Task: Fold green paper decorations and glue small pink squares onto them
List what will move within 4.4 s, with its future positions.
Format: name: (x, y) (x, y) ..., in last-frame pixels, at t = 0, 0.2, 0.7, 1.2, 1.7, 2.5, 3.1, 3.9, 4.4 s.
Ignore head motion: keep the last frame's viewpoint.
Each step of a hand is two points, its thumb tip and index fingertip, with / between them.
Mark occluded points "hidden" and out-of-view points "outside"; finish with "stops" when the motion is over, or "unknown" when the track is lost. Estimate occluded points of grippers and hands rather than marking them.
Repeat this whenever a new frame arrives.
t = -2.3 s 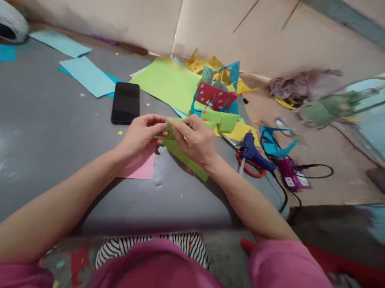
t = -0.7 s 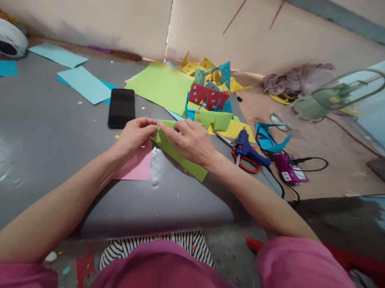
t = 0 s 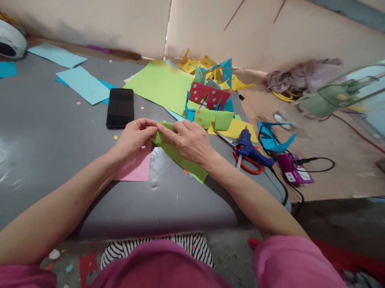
green paper glasses: (170, 132) (170, 132) (177, 133) (176, 136) (180, 134) (181, 130) stops
blue hot glue gun: (248, 148) (248, 148) (248, 148) (244, 147) (253, 141) (195, 147) stops
left hand: (161, 129)/(161, 128) (160, 130)/(161, 129) (156, 130)/(157, 126) (158, 140)/(155, 133) (158, 139)/(156, 140) (163, 134)/(162, 136) (165, 136)/(164, 136) stops
right hand: (170, 134)/(158, 124) (173, 134)/(158, 125) (203, 139)/(201, 142) (246, 160)/(250, 143) (247, 153)/(249, 134) (194, 156)/(185, 149) stops

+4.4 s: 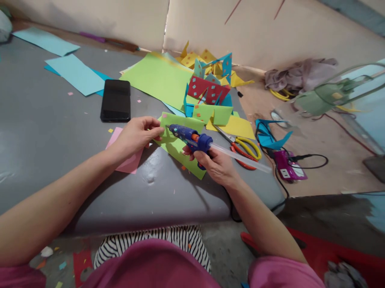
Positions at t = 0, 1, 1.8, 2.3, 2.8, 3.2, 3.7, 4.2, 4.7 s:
blue hot glue gun: (194, 140) (194, 141) (241, 145) (242, 154) stops
small pink paper square: (185, 154) (185, 154) (185, 154) (185, 154) (185, 153) (185, 152) (175, 132) (167, 124) (167, 123)
right hand: (190, 150)/(182, 143) (191, 151)/(183, 146) (235, 154)/(244, 130) (198, 154)/(194, 151) (185, 153)/(184, 155) (189, 153)/(187, 156) (173, 130)/(178, 133) (167, 121)/(171, 126) (174, 132)/(168, 122)

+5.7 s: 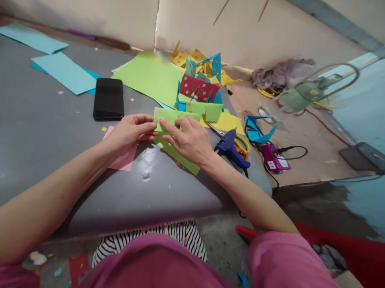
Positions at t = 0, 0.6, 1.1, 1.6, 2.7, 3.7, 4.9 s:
blue hot glue gun: (230, 147) (230, 147) (230, 147) hidden (189, 138) stops
right hand: (163, 137)/(160, 119) (170, 127)/(171, 132) (168, 131)/(173, 139) (206, 133)/(208, 140) (183, 148)/(179, 149) (182, 147)/(185, 155) (182, 147)/(187, 155)

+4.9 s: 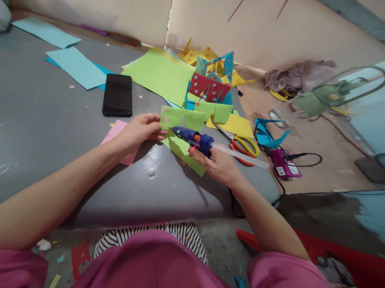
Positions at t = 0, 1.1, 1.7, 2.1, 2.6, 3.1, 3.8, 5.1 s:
blue hot glue gun: (196, 140) (205, 141) (241, 149) stops
right hand: (189, 148)/(194, 156) (196, 148)/(196, 152) (238, 158)/(244, 145) (188, 150)/(184, 148) (190, 152)/(189, 152) (191, 151)/(192, 154) (189, 152)/(188, 153) (183, 144)/(185, 147)

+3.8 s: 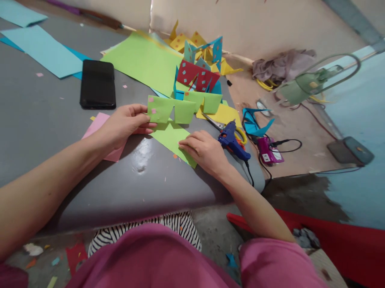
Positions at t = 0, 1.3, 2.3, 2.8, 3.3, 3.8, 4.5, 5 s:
small pink paper square: hidden (187, 155) (187, 155) (187, 155) (187, 155) (187, 155) (163, 123) (157, 125)
right hand: (179, 143)/(179, 144) (173, 135)/(175, 138) (189, 155)/(188, 153) (192, 155)/(193, 157) (199, 150)/(200, 153) (188, 157)/(187, 157) (163, 123)/(168, 123) (163, 125)/(167, 121)

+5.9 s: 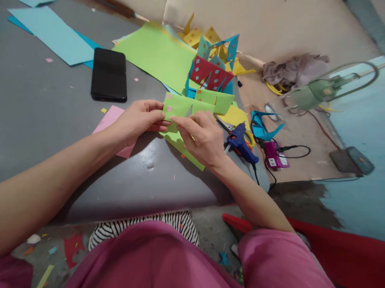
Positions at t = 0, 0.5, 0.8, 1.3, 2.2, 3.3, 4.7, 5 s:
green paper glasses: (188, 108) (189, 110) (189, 111) (184, 114) (190, 124) (178, 117) (175, 119) (174, 119)
blue hot glue gun: (240, 141) (240, 141) (240, 141) (240, 141) (239, 138) (212, 116) (201, 127) (200, 129)
small pink paper square: (170, 109) (170, 109) (170, 110) (173, 124) hidden hidden hidden hidden
small pink paper square: (171, 118) (173, 118) (173, 119) (179, 128) hidden hidden hidden hidden
left hand: (170, 116)/(173, 113) (170, 117)/(175, 113) (171, 118)/(176, 113) (162, 112)/(164, 108) (188, 110)/(182, 112) (169, 106)/(169, 110) (165, 109)/(171, 111) (166, 109)/(171, 111)
right hand: (180, 123)/(171, 118) (180, 130)/(169, 119) (174, 133)/(169, 119) (186, 127)/(183, 129) (237, 135)/(230, 134) (216, 126)/(203, 133) (200, 138)/(196, 141) (200, 139)/(197, 141)

